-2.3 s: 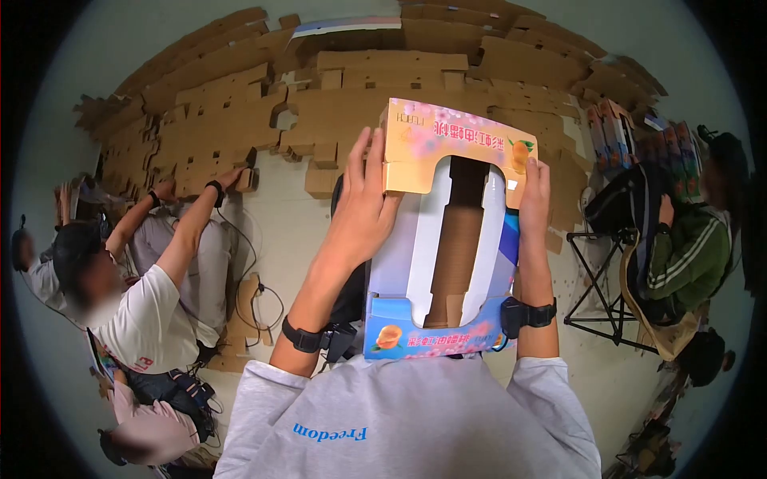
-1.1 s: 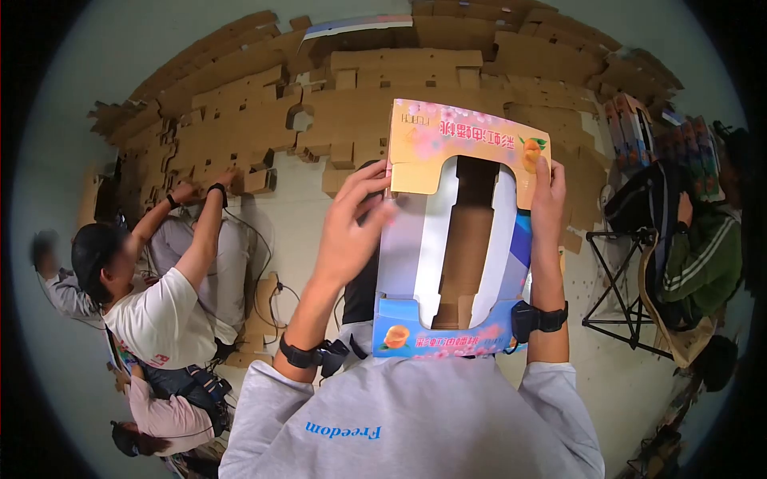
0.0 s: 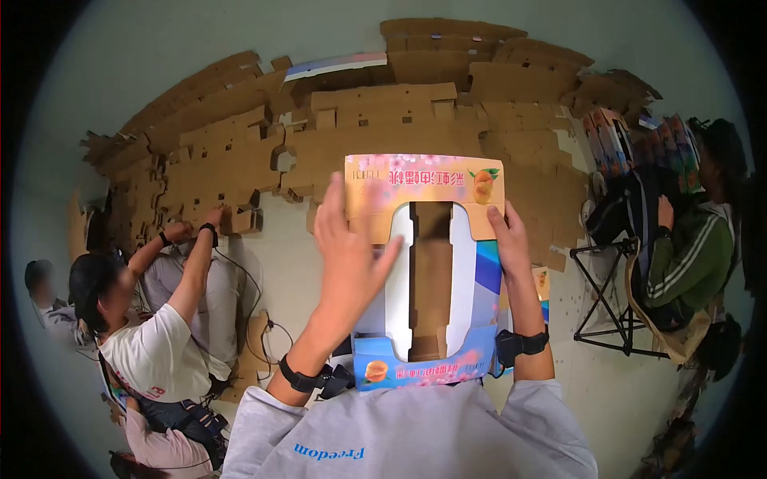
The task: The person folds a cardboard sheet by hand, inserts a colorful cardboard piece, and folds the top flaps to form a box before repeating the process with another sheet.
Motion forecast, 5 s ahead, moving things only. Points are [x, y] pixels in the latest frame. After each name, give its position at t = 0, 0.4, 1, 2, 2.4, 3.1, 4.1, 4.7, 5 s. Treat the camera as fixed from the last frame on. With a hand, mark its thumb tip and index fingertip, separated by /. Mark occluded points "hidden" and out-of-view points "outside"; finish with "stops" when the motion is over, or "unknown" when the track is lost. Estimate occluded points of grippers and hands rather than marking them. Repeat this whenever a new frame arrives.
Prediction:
colorful peach-print cardboard box: [425, 273] [431, 259] [443, 223] [526, 302] [528, 291] [527, 315] [605, 158] stops
die-cut cardboard sheet folding into a peach-print box: [383, 134] [383, 134] [383, 134] [383, 134] [383, 134] [383, 134] [383, 134] [381, 153] [381, 154]
left hand: [395, 239]/[375, 184] [404, 271]/[428, 236] [407, 261]/[423, 238] [371, 286]/[377, 283] [368, 286]/[375, 284] [367, 284]/[373, 280] [352, 274]/[356, 271] [334, 236]/[318, 226] [321, 222]/[313, 229]
right hand: [488, 207]/[491, 193] [452, 271]/[485, 219] [454, 265]/[489, 219] [510, 339]/[510, 337] [497, 308]/[529, 295] [495, 354]/[525, 335] [524, 261]/[540, 252] [525, 259]/[555, 246] [530, 261]/[557, 251]

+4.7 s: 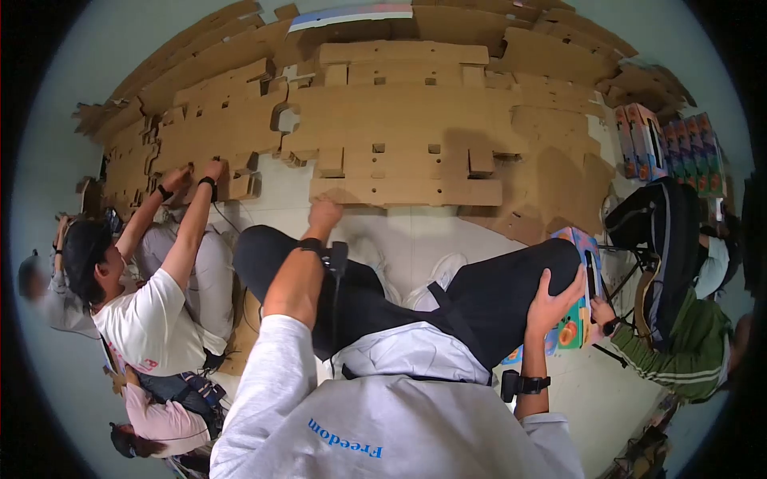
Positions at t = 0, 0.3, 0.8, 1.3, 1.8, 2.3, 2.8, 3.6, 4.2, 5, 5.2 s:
die-cut cardboard sheet folding into a peach-print box: [401, 120] [401, 122] [403, 118] [389, 113] [393, 158] [438, 170] [427, 216] [432, 191] [433, 177] [413, 189] [384, 205]
left hand: [339, 207]/[323, 194] [326, 191]/[317, 195] [324, 190]/[318, 191] [322, 174]/[327, 183] [468, 267]/[463, 289] [507, 327]/[482, 365] [338, 262]/[320, 220] [379, 267]/[373, 236] [385, 242]/[383, 228] [380, 293]/[399, 280] [344, 338]/[361, 326]
right hand: [549, 272]/[583, 264] [554, 274]/[583, 268] [543, 263]/[575, 256] [529, 261]/[548, 248] [371, 274]/[390, 224] [431, 242]/[419, 216] [459, 297]/[457, 286] [453, 289]/[483, 260] [457, 267]/[471, 223] [488, 267]/[489, 252] [474, 271]/[479, 253]

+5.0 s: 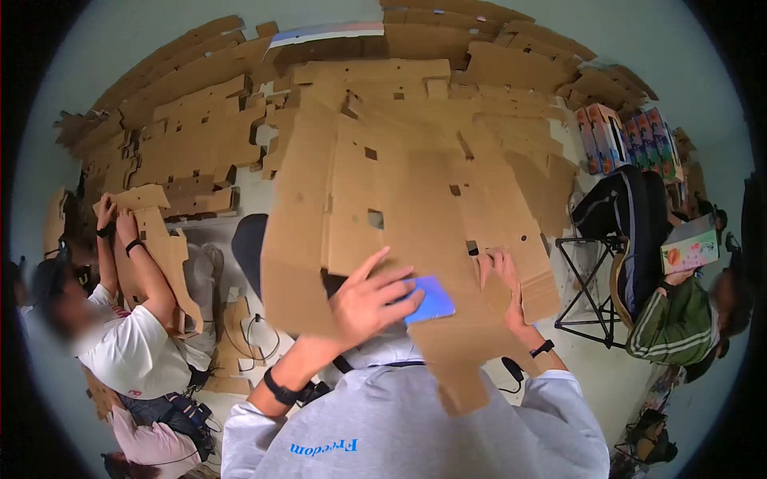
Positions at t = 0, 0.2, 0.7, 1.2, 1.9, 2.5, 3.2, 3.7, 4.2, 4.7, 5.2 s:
die-cut cardboard sheet folding into a peach-print box: [413, 204] [390, 222] [401, 222] [383, 222] [409, 216] [421, 221] [410, 225] [414, 230] [415, 223] [401, 230] [410, 229]
left hand: [399, 309]/[419, 294] [370, 357]/[388, 344] [353, 332]/[353, 311] [332, 318]/[330, 317] [339, 310]/[352, 294] [373, 328]/[377, 304] [307, 338]/[299, 270] [297, 355]/[313, 319] [347, 349]/[362, 333] [408, 336]/[421, 325] [431, 312]/[466, 294]
right hand: [483, 271]/[483, 257] [471, 276]/[475, 259] [468, 311]/[475, 277] [520, 306]/[525, 278] [511, 331]/[506, 333] [489, 292]/[525, 247] [485, 287]/[509, 256] [488, 289]/[508, 259] [475, 290]/[499, 254] [450, 309]/[476, 256] [488, 280]/[488, 253]

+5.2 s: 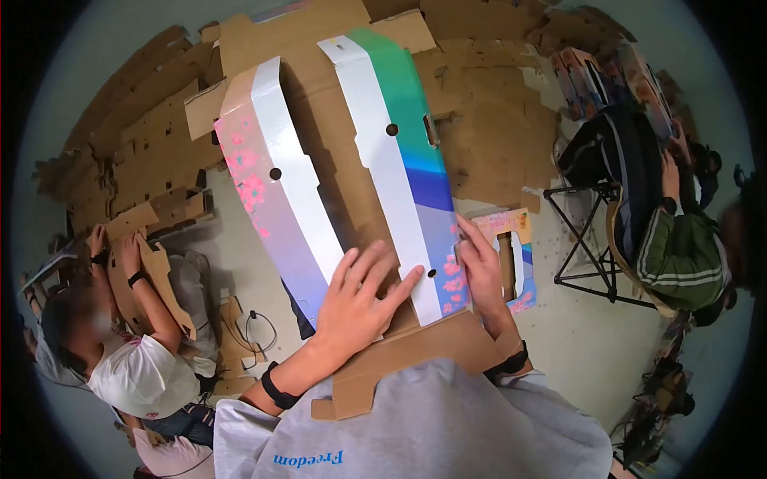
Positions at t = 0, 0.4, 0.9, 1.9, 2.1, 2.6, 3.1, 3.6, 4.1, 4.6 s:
die-cut cardboard sheet folding into a peach-print box: [354, 204] [348, 205] [348, 217] [344, 221] [342, 223] [347, 231] [375, 235] [364, 259] [385, 269] [387, 265]
left hand: [387, 292]/[422, 268] [365, 278]/[409, 258] [363, 257]/[404, 244] [277, 327]/[295, 329] [299, 329]/[317, 330] [304, 297]/[311, 275] [382, 316]/[368, 312] [350, 277]/[359, 249] [330, 137]/[294, 144] [339, 103]/[316, 113]
right hand: [454, 248]/[452, 216] [450, 250]/[447, 223] [458, 321]/[472, 270] [459, 269]/[452, 241] [459, 262]/[456, 232] [446, 269]/[449, 241] [405, 298]/[407, 291] [404, 255]/[412, 241] [411, 146]/[423, 116] [411, 136]/[426, 123]

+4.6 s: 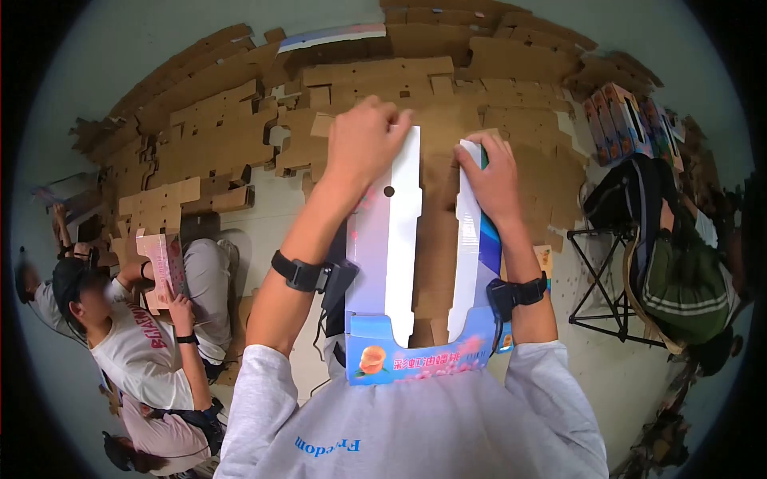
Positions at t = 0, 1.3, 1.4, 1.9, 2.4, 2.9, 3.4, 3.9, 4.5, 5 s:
die-cut cardboard sheet folding into a peach-print box: [429, 254] [425, 230] [424, 230] [444, 250] [459, 252] [454, 249] [460, 241] [453, 237] [465, 227] [483, 219]
left hand: [410, 117]/[388, 123] [379, 93]/[338, 66] [376, 93]/[325, 64] [314, 108]/[342, 123] [366, 149]/[396, 136] [368, 144]/[392, 146] [364, 150]/[387, 148] [371, 153]/[391, 144] [424, 231]/[426, 172] [427, 265]/[417, 212]
right hand: [459, 151]/[471, 144] [481, 105]/[485, 74] [476, 110]/[478, 76] [553, 124]/[511, 130] [515, 181]/[516, 169] [515, 172]/[522, 175] [519, 160]/[532, 177] [514, 163]/[516, 179] [451, 219]/[501, 171] [461, 246]/[511, 198]

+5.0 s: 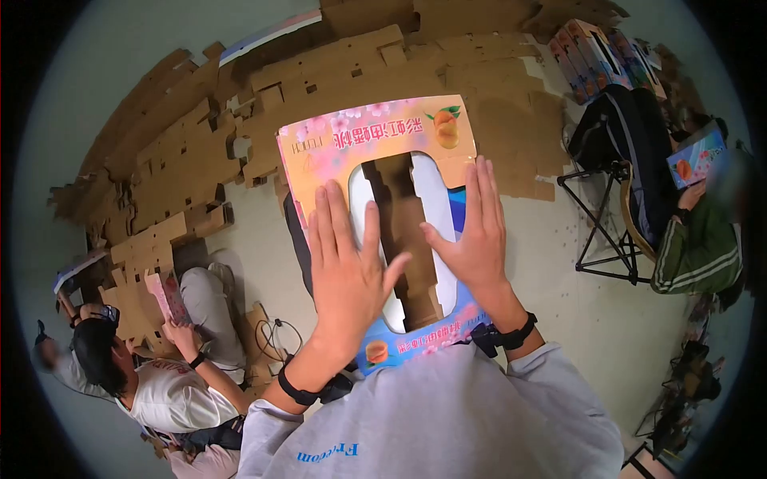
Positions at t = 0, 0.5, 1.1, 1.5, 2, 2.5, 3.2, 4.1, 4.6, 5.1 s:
die-cut cardboard sheet folding into a peach-print box: [393, 230] [470, 217] [506, 305] [523, 281] [553, 211] stops
flat die-cut cardboard sheet: [336, 93] [336, 93] [336, 93] [336, 93] [336, 93] [336, 93] [330, 105] [301, 92] [210, 99] [228, 142]
left hand: [396, 254]/[370, 204] [358, 251]/[361, 235] [346, 255]/[342, 254] [348, 253]/[344, 252] [352, 259]/[348, 260] [341, 267]/[336, 275] [337, 254]/[338, 241] [330, 234]/[331, 229] [357, 194]/[340, 156] [365, 195]/[360, 183]
right hand: [431, 225]/[474, 165] [472, 216]/[520, 162] [510, 309]/[503, 315] [524, 265]/[517, 267] [469, 170]/[469, 169] [448, 157]/[452, 161] [441, 158]/[444, 155] [440, 127]/[445, 136] [425, 147]/[416, 167] [433, 200]/[434, 226]

